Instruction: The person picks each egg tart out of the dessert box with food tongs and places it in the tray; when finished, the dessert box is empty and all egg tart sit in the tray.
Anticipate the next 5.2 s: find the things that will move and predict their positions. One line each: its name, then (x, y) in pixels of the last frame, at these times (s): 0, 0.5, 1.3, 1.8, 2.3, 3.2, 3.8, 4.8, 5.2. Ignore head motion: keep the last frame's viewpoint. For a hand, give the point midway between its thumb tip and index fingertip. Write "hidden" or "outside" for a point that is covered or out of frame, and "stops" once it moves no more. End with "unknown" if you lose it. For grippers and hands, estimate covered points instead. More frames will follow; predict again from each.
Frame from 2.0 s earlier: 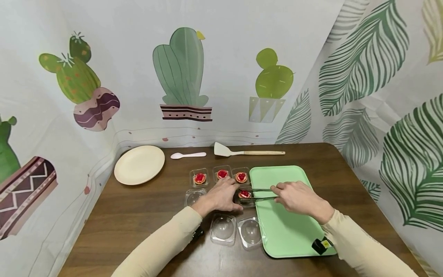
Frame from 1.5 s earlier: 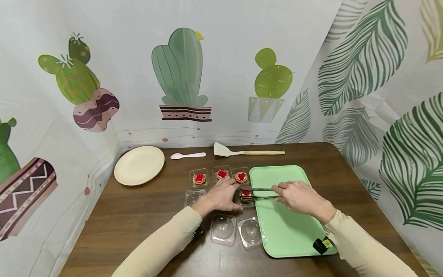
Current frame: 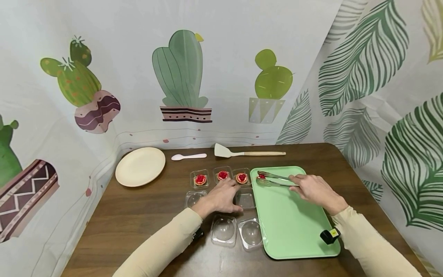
metal food tongs: (282, 181) (283, 180) (283, 181) (281, 180) (278, 176) (270, 172) (264, 174) stops
left hand: (243, 199) (243, 200) (243, 200) (244, 200) (243, 194) (238, 176) stops
right hand: (290, 185) (291, 184) (291, 185) (290, 183) (286, 179) (277, 174) (273, 176) (269, 179) (269, 178)

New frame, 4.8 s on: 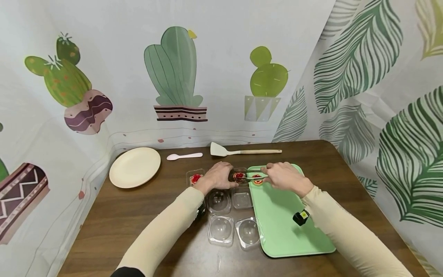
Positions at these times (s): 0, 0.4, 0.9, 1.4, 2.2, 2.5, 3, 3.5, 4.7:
metal food tongs: (257, 175) (258, 173) (258, 173) (260, 173) (272, 169) (276, 169) (287, 171) (294, 174) (296, 179)
red-topped egg tart: (239, 176) (240, 175) (240, 175) (241, 173) (252, 167) (256, 164) (266, 165) (272, 168) (272, 177)
right hand: (265, 177) (265, 177) (267, 177) (268, 176) (280, 172) (285, 171) (295, 173) (301, 178) (304, 183)

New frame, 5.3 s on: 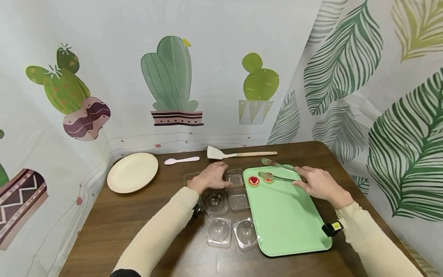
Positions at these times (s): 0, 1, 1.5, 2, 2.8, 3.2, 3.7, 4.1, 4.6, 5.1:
metal food tongs: (286, 173) (251, 166) (236, 170) (232, 171) (230, 172) (230, 173) (234, 170) (244, 164) (261, 158) (280, 158)
red-topped egg tart: hidden (215, 177) (215, 177) (215, 177) (217, 175) (217, 175) (219, 171) (227, 165) (243, 158) (262, 154)
left hand: (231, 175) (213, 175) stops
right hand: (295, 176) (256, 167) (244, 169) (241, 173) (240, 175) (241, 175) (245, 173) (252, 168) (267, 162) (288, 161)

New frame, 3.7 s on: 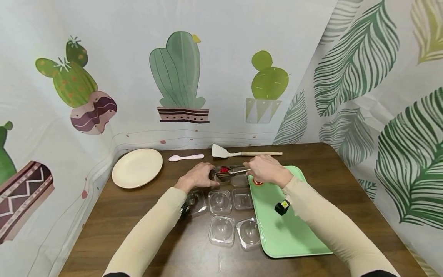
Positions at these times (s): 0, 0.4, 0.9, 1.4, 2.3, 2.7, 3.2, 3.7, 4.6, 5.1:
metal food tongs: (239, 169) (250, 164) (267, 158) (286, 159) (307, 175) (308, 177) (308, 179) (308, 179) (287, 164) (262, 160)
red-topped egg tart: (224, 170) (233, 164) (249, 157) (268, 154) (290, 169) (291, 171) (289, 176) stops
right hand: (251, 173) (258, 168) (273, 163) (294, 162) (316, 180) (316, 181) (317, 182) (318, 182) (294, 166) (269, 161)

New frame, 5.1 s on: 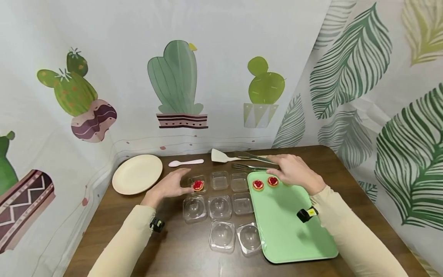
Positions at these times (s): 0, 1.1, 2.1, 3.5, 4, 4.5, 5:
metal food tongs: (260, 163) (220, 176) (213, 180) (217, 175) (229, 165) (245, 161) (266, 171)
red-topped egg tart: (198, 185) (198, 185) (198, 185) (199, 179) (209, 167) (224, 161) (244, 168)
right hand: (267, 165) (227, 177) (221, 182) (226, 178) (238, 170) (253, 164) (275, 175)

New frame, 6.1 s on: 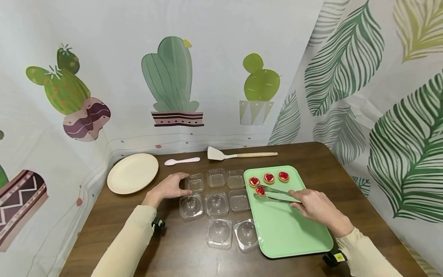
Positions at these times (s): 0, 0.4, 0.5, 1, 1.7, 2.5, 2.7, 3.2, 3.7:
metal food tongs: (282, 196) (282, 197) (282, 197) (282, 200) (287, 185) (318, 169) (322, 172) (327, 182) hidden
right hand: (290, 200) (290, 202) (289, 202) (291, 203) (298, 192) (322, 177) (328, 179) (334, 188) unknown

